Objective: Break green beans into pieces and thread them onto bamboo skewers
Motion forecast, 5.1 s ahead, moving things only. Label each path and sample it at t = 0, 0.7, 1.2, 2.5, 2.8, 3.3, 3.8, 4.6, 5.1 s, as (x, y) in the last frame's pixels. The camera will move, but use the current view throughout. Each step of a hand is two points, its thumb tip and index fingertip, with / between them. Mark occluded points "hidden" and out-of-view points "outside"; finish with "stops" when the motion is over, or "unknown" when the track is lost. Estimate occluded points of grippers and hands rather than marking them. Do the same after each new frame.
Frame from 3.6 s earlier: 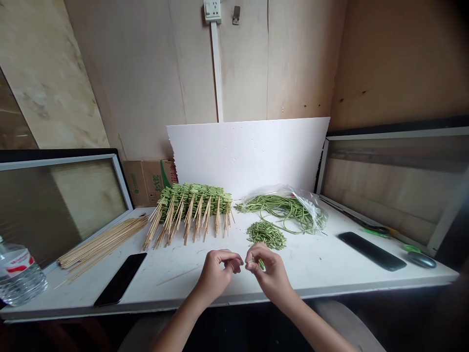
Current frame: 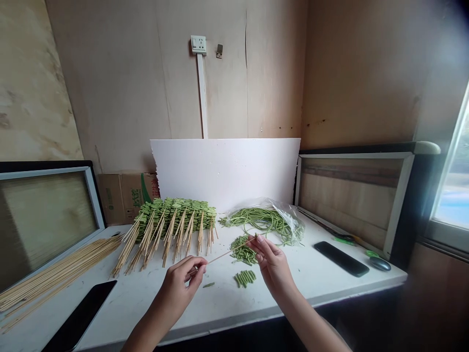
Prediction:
bamboo skewer: (221, 256) (222, 256) (223, 258) (224, 270) (197, 255) (203, 254) (220, 258) (221, 261) (222, 263)
green bean piece: (255, 237) (259, 235) (260, 236) (232, 258) (230, 258) (226, 257) (223, 256) (224, 259) (227, 259)
green bean piece: (209, 285) (209, 285) (209, 285) (209, 285) (209, 285) (220, 262) (253, 232) (251, 238) (234, 251)
left hand: (205, 268)/(209, 267) (205, 268)/(208, 269) (207, 270)/(211, 272) (219, 272)/(222, 284) (196, 254)/(199, 260) (195, 255)/(198, 261) (206, 266)/(207, 278) (208, 269)/(209, 278) (211, 271)/(213, 279)
right hand: (259, 236)/(254, 236) (263, 233)/(259, 233) (262, 236)/(257, 236) (234, 258)/(231, 258) (218, 273)/(216, 269) (221, 262)/(221, 264) (256, 233)/(251, 234) (253, 238)/(249, 239) (240, 249)/(237, 252)

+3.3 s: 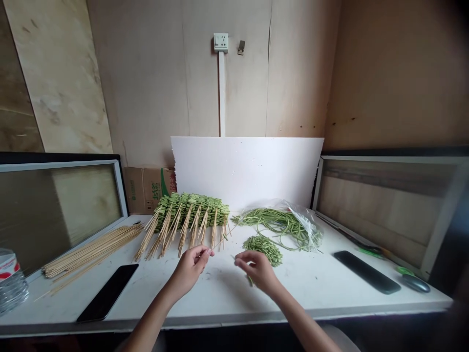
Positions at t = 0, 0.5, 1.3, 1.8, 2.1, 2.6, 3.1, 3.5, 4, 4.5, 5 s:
bamboo skewer: (219, 250) (236, 256) (236, 259) (238, 261) (235, 264) (234, 256) (234, 257) (238, 258) (238, 258) stops
green bean piece: (236, 260) (271, 234) (269, 239) (251, 251) (246, 258) (242, 251) (243, 251) (244, 254) (244, 255) stops
green bean piece: hidden hidden hidden hidden hidden hidden (263, 266) (271, 240) stops
left hand: (212, 250)/(214, 257) (223, 262)/(223, 273) (225, 266)/(225, 274) (227, 267)/(228, 276) (228, 268)/(229, 277) (225, 262)/(226, 271) (226, 263)/(226, 273) (227, 265)/(227, 275) (228, 266)/(227, 276) (227, 268)/(226, 276) (227, 270)/(227, 278)
right hand: (236, 260)/(236, 261) (274, 235)/(268, 236) (270, 240)/(266, 241) (257, 249)/(253, 252) (247, 258)/(243, 261) unknown

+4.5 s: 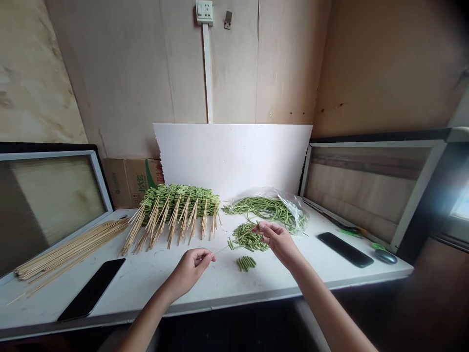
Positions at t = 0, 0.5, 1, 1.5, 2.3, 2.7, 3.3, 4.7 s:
green bean piece: (258, 226) (257, 228) (254, 230) (240, 239) (232, 239) stops
green bean piece: hidden hidden hidden hidden (250, 261) (250, 251) (260, 226) (257, 227)
right hand: (262, 225)/(256, 226) (260, 226)/(256, 229) (258, 229)/(254, 231) (246, 237)/(242, 238) unknown

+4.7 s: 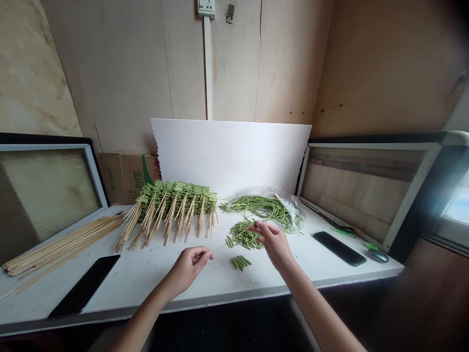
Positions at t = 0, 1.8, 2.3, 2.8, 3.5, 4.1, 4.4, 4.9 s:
bamboo skewer: (224, 245) (219, 237) (220, 238) (225, 242) stops
green bean piece: (228, 242) (222, 234) (224, 235) (228, 240) stops
green bean piece: (230, 242) (225, 233) (226, 234) (230, 239) stops
green bean piece: (232, 240) (226, 231) (227, 232) (233, 238) stops
green bean piece: (255, 225) (228, 230) (229, 231) (235, 236) stops
green bean piece: hidden (244, 260) (245, 253) (258, 223) (257, 223) (255, 224) (253, 226) (237, 236)
left hand: (212, 253)/(214, 261) (208, 246)/(210, 252) (210, 248)/(212, 253) (213, 252)/(214, 257) (212, 252)/(212, 258) (212, 253)/(213, 258) stops
right hand: (258, 221)/(253, 227) (244, 262)/(249, 261) (244, 257)/(244, 256) (261, 221)/(255, 224) (259, 223)/(256, 226) (256, 223)/(252, 227) (253, 226)/(249, 229) (237, 236)/(235, 239)

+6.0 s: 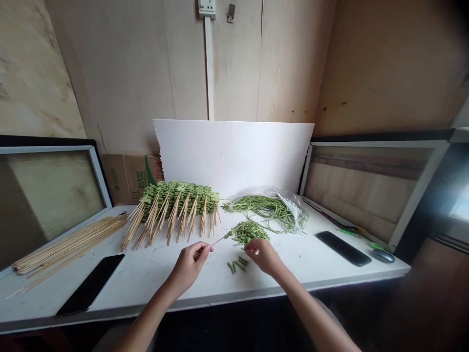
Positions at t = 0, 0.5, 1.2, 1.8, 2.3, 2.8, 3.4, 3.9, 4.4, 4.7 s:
green bean piece: (245, 248) (257, 224) (258, 223) (255, 226) (239, 240) (231, 229) (236, 232) stops
green bean piece: (244, 261) (244, 261) (244, 261) (244, 261) (244, 261) (241, 261) (257, 224) (257, 222) (256, 226) (255, 225)
right hand: (243, 251)/(244, 251) (261, 222)/(253, 225) (260, 223)/(257, 226) (256, 226)/(253, 228) (240, 238)/(239, 242) (246, 262)/(244, 264) (260, 224)/(255, 226) (261, 223)/(255, 225) (258, 224)/(254, 228) (257, 225)/(252, 228)

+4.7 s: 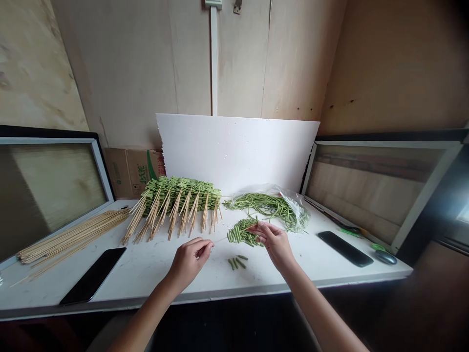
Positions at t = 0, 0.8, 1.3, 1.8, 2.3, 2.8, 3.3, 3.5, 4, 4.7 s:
green bean piece: (257, 223) (239, 226) (239, 226) (242, 230) (242, 230) (241, 232) (240, 232) (242, 232) (236, 226) (242, 228)
green bean piece: (243, 257) (243, 257) (246, 241) (263, 221) (262, 223) (258, 225) (253, 228) (244, 234) (238, 226) (245, 227)
green bean piece: (240, 263) (240, 263) (240, 263) (240, 263) (240, 263) (240, 263) (240, 263) (240, 263) (239, 262) (259, 222)
right hand: (260, 222)/(254, 226) (245, 234)/(239, 238) (244, 242)/(245, 244) (265, 220)/(261, 221) (263, 221)/(259, 223) (260, 224)/(257, 225) (253, 228)/(250, 230) (246, 233)/(244, 236) (240, 264)/(242, 267) (260, 223)/(258, 224)

